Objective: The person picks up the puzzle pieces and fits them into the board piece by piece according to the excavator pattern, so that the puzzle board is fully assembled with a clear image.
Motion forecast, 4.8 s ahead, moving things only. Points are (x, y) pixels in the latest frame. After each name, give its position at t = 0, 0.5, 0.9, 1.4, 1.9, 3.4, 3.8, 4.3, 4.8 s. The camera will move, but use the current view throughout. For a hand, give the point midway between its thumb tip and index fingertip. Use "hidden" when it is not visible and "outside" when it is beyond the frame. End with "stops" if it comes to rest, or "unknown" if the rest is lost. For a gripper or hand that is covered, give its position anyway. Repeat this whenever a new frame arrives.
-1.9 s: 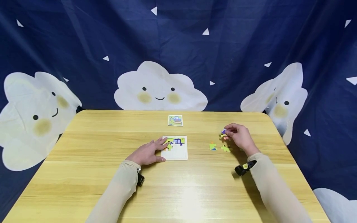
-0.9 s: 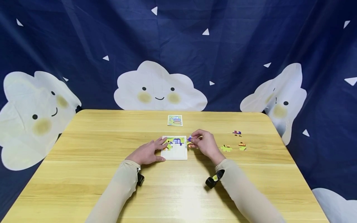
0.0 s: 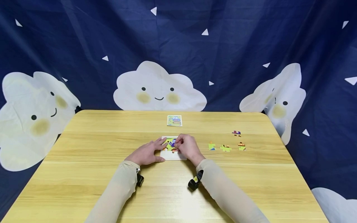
right hand: (173, 146) (173, 146) (172, 146) (171, 146) (172, 147) (173, 149) (195, 139) (239, 132) (238, 134)

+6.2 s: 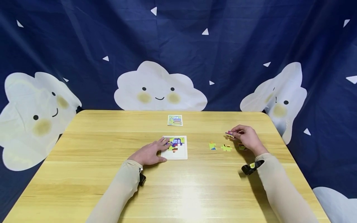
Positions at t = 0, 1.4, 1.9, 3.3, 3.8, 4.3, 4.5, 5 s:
purple and red puzzle piece: (230, 134) (192, 142) (180, 145) stops
right hand: (232, 133) (192, 141) (183, 145) (181, 145) (181, 146) (179, 148) stops

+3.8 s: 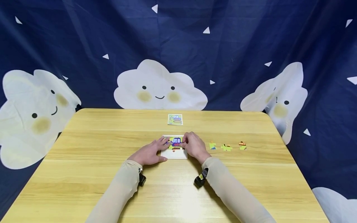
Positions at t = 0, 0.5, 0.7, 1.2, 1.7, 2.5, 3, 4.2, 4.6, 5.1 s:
green puzzle piece with blue triangle: (213, 146) (213, 146) (213, 146) (213, 146) (213, 146) (213, 146) hidden (211, 147) (206, 146) (183, 150)
right hand: (181, 145) (179, 148) (179, 148) (179, 148) (179, 147) (179, 147) (192, 143) (213, 146) (208, 145) (184, 148)

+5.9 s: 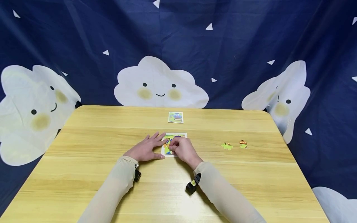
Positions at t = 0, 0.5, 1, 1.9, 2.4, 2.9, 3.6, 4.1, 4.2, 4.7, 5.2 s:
right hand: (168, 149) (168, 150) (169, 150) (168, 151) (168, 150) (167, 152) (169, 156) stops

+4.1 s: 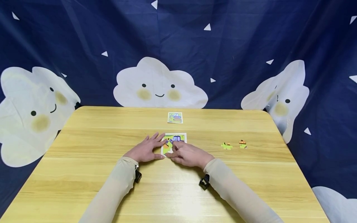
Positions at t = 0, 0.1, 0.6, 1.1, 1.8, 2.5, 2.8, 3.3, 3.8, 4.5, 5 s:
yellow-green puzzle piece with brown marking: (226, 146) (226, 146) (226, 146) (226, 146) (226, 146) (226, 146) (225, 146) (225, 145) (212, 146) (175, 150) (174, 151)
right hand: (167, 159) (167, 158) (167, 159) (167, 158) (170, 155) (206, 141) (226, 145) (225, 146) (211, 145) (176, 150) (175, 150)

